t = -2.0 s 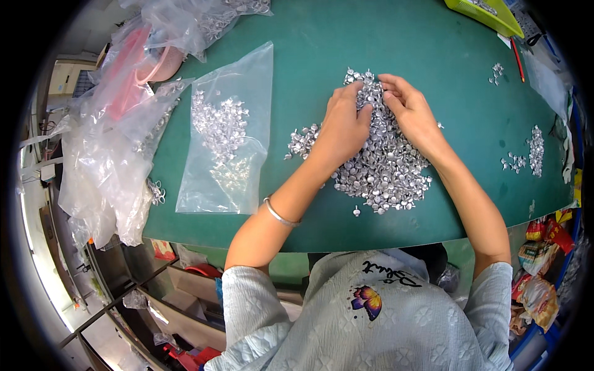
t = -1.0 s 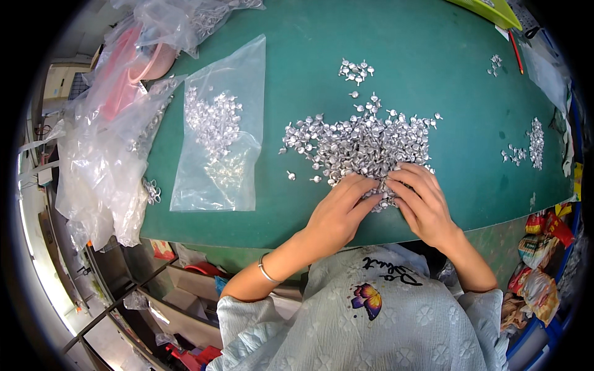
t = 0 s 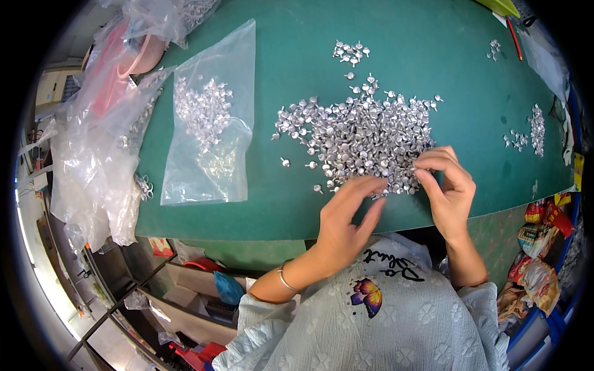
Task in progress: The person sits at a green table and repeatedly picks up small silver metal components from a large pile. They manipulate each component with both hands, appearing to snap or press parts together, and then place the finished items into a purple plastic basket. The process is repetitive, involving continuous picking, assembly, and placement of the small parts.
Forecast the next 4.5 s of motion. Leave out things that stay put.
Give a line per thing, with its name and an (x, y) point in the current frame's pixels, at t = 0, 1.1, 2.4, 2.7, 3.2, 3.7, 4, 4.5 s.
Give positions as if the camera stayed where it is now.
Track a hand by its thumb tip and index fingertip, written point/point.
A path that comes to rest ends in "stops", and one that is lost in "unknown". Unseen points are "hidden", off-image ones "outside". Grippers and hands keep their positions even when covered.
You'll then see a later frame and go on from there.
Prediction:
small silver metal part: (414, 168) (414, 212) hidden hidden hidden hidden hidden hidden
small silver metal part: hidden hidden hidden hidden hidden (386, 156) (394, 198) (403, 211)
left hand: (379, 203)/(385, 184) (402, 222)/(404, 206) (365, 193)/(378, 178) (345, 188)/(351, 173) (352, 192)/(356, 176) (353, 197)/(354, 180) (393, 211)/(392, 185) (399, 224)/(404, 196)
right hand: (413, 174)/(418, 166) (416, 217)/(420, 205) (407, 160)/(409, 143) (423, 156)/(425, 148) (412, 178)/(413, 168) (395, 159)/(396, 153) (396, 197)/(398, 192) (404, 216)/(407, 204)

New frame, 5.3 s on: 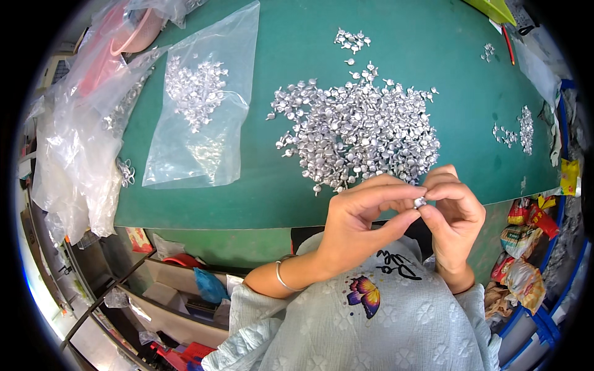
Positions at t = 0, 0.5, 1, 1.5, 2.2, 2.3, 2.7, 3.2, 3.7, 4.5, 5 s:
small silver metal part: (420, 202) (426, 204) (436, 205) (428, 199) (428, 202) (428, 200) (424, 129) (365, 41) hidden hidden hidden
small silver metal part: hidden hidden hidden hidden hidden hidden hidden hidden (381, 123) outside hidden
left hand: (410, 219)/(422, 191) (414, 218)/(428, 192) (416, 219)/(427, 195) (415, 210)/(422, 185) (411, 205)/(433, 199) (414, 205)/(434, 198) (386, 174)/(392, 154) (324, 170)/(321, 151) (344, 178)/(344, 153) (344, 177)/(343, 151) (338, 173)/(332, 140)
right hand: (414, 210)/(426, 196) (419, 211)/(430, 194) (436, 205)/(434, 199) (434, 199)/(425, 197) (421, 210)/(437, 206) (424, 208)/(439, 200) (428, 134)/(429, 133) (383, 49)/(375, 44) (392, 129)/(389, 115) outside (355, 111)/(345, 82)

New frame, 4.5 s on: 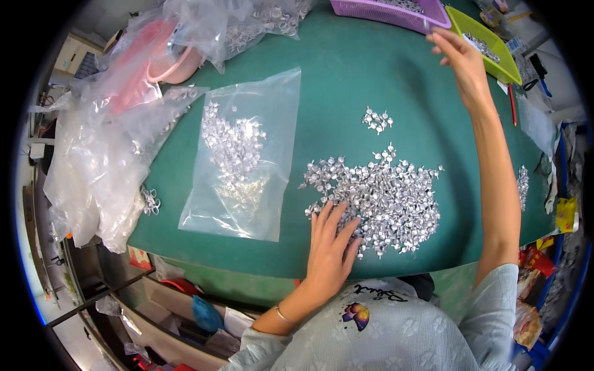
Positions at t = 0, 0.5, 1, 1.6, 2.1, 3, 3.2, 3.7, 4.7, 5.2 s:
small silver metal part: hidden hidden (384, 221) (400, 244) (402, 255) (405, 260) (407, 261) (385, 260) (368, 264) (368, 274)
small silver metal part: hidden hidden hidden hidden hidden hidden hidden hidden (393, 260) (395, 272)
left hand: (356, 242)/(358, 221) (351, 238)/(349, 211) (358, 253)/(369, 238) (393, 255)/(395, 235) (394, 262)/(395, 240) (396, 265)/(400, 253) (397, 261)/(398, 261) (376, 254)/(383, 254) (387, 268)/(390, 251) (390, 281)/(393, 265)
right hand: (431, 40)/(429, 37) (370, 187)/(364, 160) (395, 228)/(393, 221) (399, 248)/(403, 237) (401, 262)/(407, 248) (407, 261)/(408, 255) (408, 255)/(407, 256) (401, 224)/(402, 215) (397, 266)/(401, 258) (398, 275)/(402, 269)

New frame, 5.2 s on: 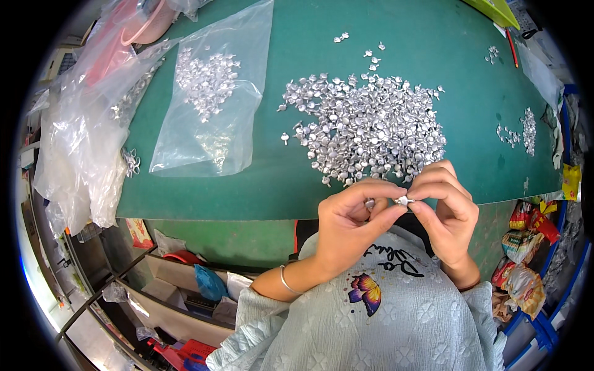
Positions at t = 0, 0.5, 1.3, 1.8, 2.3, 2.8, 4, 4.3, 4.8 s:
small silver metal part: (403, 200) (381, 209) hidden hidden hidden hidden hidden hidden hidden
small silver metal part: hidden hidden (418, 116) (435, 203) (437, 216) (428, 193) (488, 75) (496, 56) hidden
left hand: (397, 212)/(399, 191) (379, 188)/(379, 202) (383, 193)/(394, 177) (430, 217)/(433, 190) (429, 224)/(433, 202) (420, 201)/(428, 183) (413, 176)/(424, 169) (414, 162)/(427, 159) unknown
right hand: (406, 205)/(411, 195) (409, 129)/(408, 117) (421, 124)/(422, 122) (438, 207)/(442, 195) (443, 221)/(460, 216) (435, 198)/(448, 190) (492, 77)/(493, 75) (501, 59)/(501, 57) (453, 75)/(453, 70)

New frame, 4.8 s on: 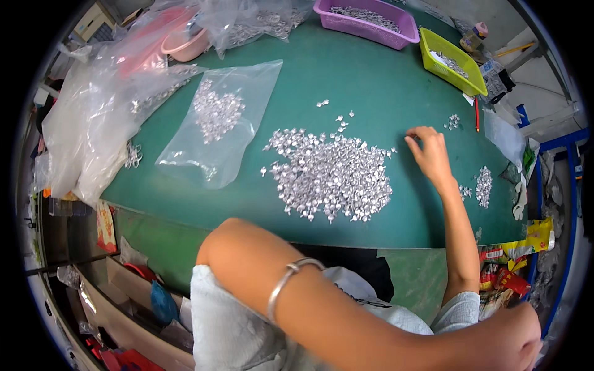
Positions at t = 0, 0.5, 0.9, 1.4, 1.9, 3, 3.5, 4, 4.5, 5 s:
small silver metal part: hidden hidden hidden (369, 157) (374, 175) (455, 189) hidden hidden hidden hidden
right hand: (408, 138)/(409, 134) (375, 134)/(371, 127) (353, 116)/(353, 113) (372, 163)/(375, 147) (377, 181)/(385, 166) (457, 195)/(460, 191) (392, 151)/(395, 137) (332, 150)/(331, 142) (342, 155)/(343, 151) (372, 52)/(378, 33)

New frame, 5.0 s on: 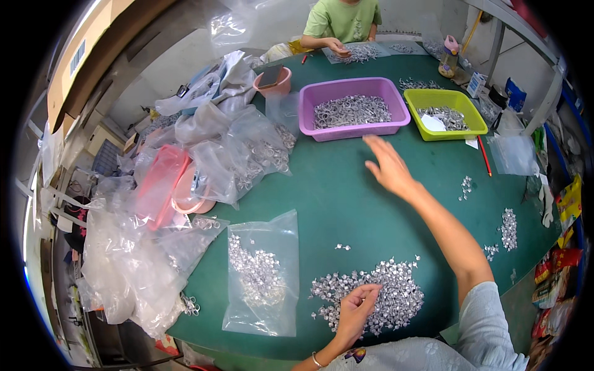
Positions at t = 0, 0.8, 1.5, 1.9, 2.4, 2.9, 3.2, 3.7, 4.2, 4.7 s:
small silver metal part: hidden hidden (403, 320) (405, 332) (412, 334) (416, 334) (417, 334) (418, 312) (477, 251) hidden
left hand: (376, 292)/(381, 287) (376, 291)/(380, 286) (397, 324)/(399, 313) (408, 336)/(410, 323) (409, 341)/(413, 326) (413, 341)/(414, 326) (414, 339)/(416, 327) (416, 317)/(416, 301) (390, 292)/(394, 285) (377, 288)/(382, 281)
right hand: (371, 163)/(368, 139) (353, 270)/(348, 267) (405, 324)/(407, 317) (416, 333)/(416, 333) (418, 335)/(420, 331) (420, 334)/(423, 330) (422, 332)/(422, 330) (422, 314)/(425, 311) (480, 253)/(482, 252) (407, 270)/(407, 263)

